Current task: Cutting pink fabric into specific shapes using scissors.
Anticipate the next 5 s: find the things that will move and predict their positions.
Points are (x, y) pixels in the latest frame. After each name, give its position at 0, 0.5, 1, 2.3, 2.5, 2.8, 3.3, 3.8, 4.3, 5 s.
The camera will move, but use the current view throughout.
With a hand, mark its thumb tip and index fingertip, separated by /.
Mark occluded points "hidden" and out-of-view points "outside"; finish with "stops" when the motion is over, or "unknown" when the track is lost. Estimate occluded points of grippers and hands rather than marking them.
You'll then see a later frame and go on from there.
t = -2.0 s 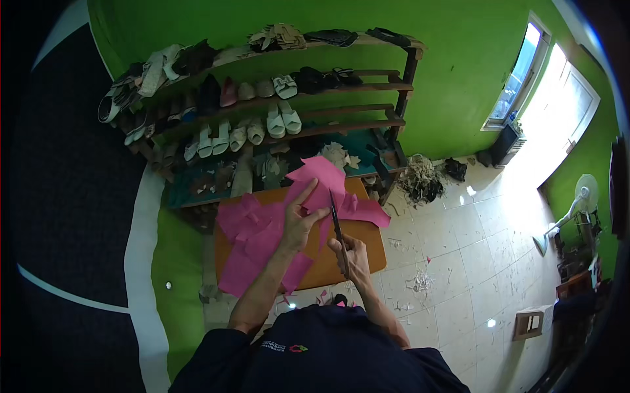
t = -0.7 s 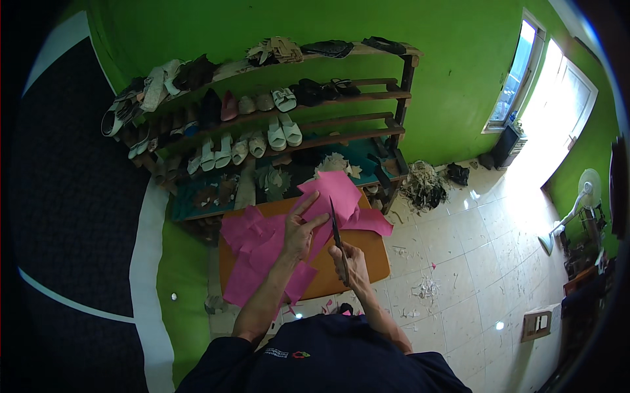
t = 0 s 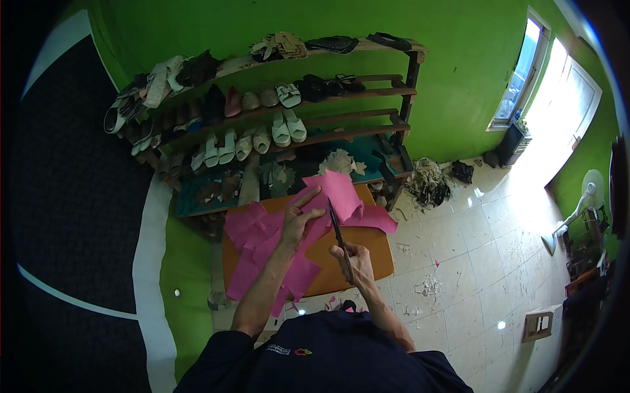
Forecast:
left hand: (322, 212)/(320, 189) (334, 216)/(327, 188) (331, 215)/(326, 186) (320, 208)/(319, 187) (322, 203)/(314, 183) (322, 209)/(318, 186) (329, 212)/(324, 185) (332, 210)/(326, 181) (331, 206)/(326, 178) (330, 213)/(327, 186)
right hand: (331, 247)/(344, 263) (334, 240)/(337, 254) (332, 240)/(339, 254) (332, 246)/(344, 261) (331, 246)/(339, 259) (338, 245)/(335, 265) (330, 243)/(340, 255) (334, 242)/(343, 254) (335, 242)/(345, 256) (335, 240)/(343, 247)

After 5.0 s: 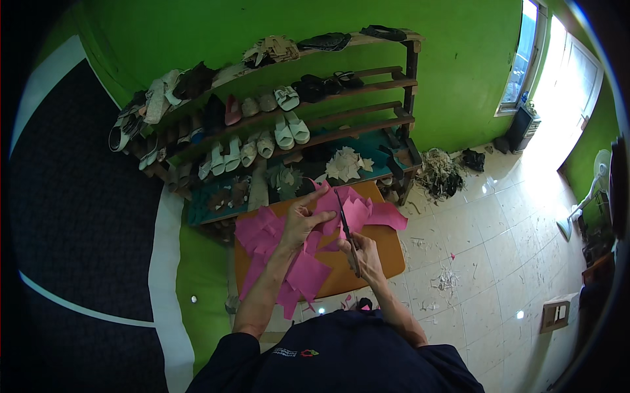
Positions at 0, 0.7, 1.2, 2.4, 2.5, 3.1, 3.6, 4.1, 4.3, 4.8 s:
large dark scissors: (348, 233) (344, 232) (342, 235) (347, 228) (348, 228) (352, 223) (332, 254) (328, 241) stops
pink fabric piece: (327, 204) (323, 206) (324, 218) (320, 250) (318, 250) (320, 234) (289, 210) (288, 202) (289, 203) (292, 206)
angular pink fabric sheet: hidden hidden (342, 220) (322, 237) stops
left hand: (331, 216)/(327, 188) (327, 216)/(323, 189) (329, 229)/(325, 202) (318, 253)/(314, 232) (313, 247)/(304, 231) (318, 234)/(315, 224) (296, 212)/(287, 196) (305, 215)/(293, 194) (306, 216)/(294, 194) (307, 219)/(297, 197)
right hand: (337, 242)/(348, 248) (338, 240)/(349, 254) (334, 239)/(342, 248) (332, 246)/(341, 246) (332, 245)/(341, 244) (334, 231)/(339, 233) (327, 267)/(332, 265) (319, 255)/(336, 257) stops

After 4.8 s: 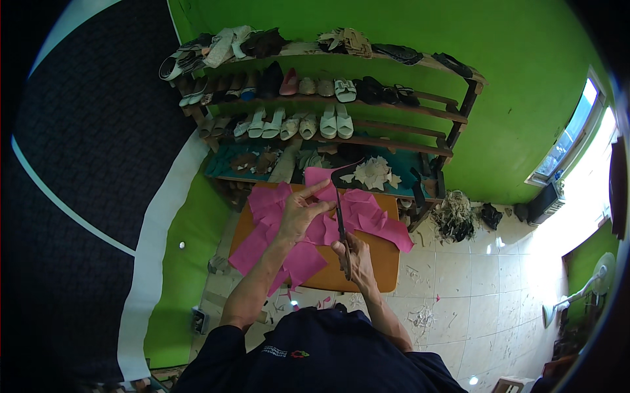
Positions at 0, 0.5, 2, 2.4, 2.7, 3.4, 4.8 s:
pink fabric piece: (321, 188) (319, 184) (327, 182) (327, 184) (327, 185) (327, 197) (332, 201)
right hand: (330, 243)/(344, 254) (328, 244)/(345, 258) (330, 239)/(348, 253) (332, 242)/(352, 254) (337, 245)/(357, 255) (339, 246)/(351, 254) (341, 243)/(348, 254)

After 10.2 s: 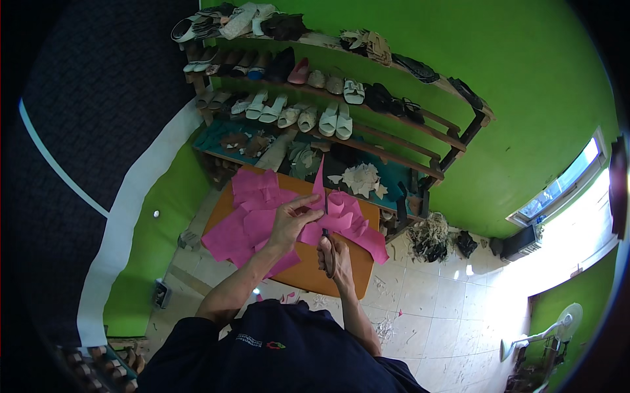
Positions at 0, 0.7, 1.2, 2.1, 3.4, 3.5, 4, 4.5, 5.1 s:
large dark scissors: (326, 230) (327, 231) (330, 230) (329, 252) (359, 324) (359, 324) (354, 307) (349, 302) (327, 272)
pink fabric piece: (317, 203) (315, 204) (320, 212) (310, 225) (343, 230) (346, 232) (346, 224) stops
angular pink fabric sheet: (311, 235) (311, 235) (311, 235) (311, 235) (311, 235) (311, 235) (311, 235) (310, 233) (310, 220)
left hand: (321, 215)/(318, 196) (318, 216)/(316, 197) (319, 223)/(322, 204) (305, 237)/(314, 221) (337, 238)/(335, 219) (339, 241)/(338, 221) (313, 239)/(309, 231) (303, 239)/(305, 238) (305, 229)/(310, 216)
right hand: (320, 238)/(322, 250) (316, 239)/(325, 253) (320, 237)/(326, 253) (321, 256)/(330, 272) (353, 321)/(349, 341) (354, 322)/(349, 341) (349, 306)/(347, 323) (343, 303)/(344, 320) (319, 274)/(321, 286)

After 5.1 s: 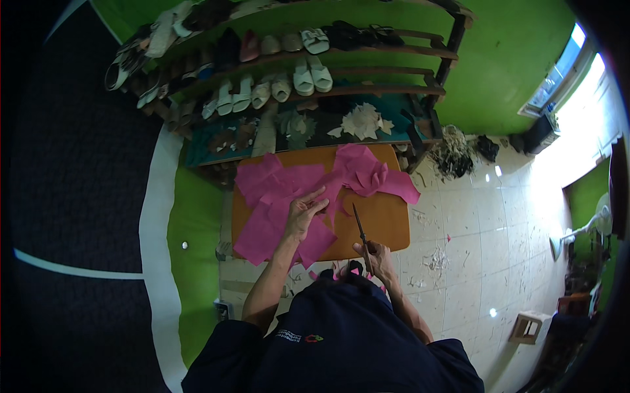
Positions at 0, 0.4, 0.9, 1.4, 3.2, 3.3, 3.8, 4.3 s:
large dark scissors: (363, 239) (340, 225) (328, 214) (321, 215) (316, 227) (317, 225) (318, 220) (316, 224)
angular pink fabric sheet: (325, 194) (297, 168) (289, 168) (277, 167) (276, 171) (285, 170) (288, 173) (291, 173)
left hand: (324, 205)/(323, 189) (316, 191)/(305, 167) (311, 193)/(297, 164) (302, 194)/(285, 161) (288, 198)/(276, 168) (295, 197)/(283, 170) (295, 200)/(283, 169) (290, 193)/(281, 164)
right hand: (357, 245)/(364, 254) (332, 234)/(337, 238) (315, 225)/(330, 231) (306, 228)/(330, 238) (300, 243)/(327, 249) (303, 241)/(325, 247) (304, 233)/(328, 244) (302, 239)/(327, 248)

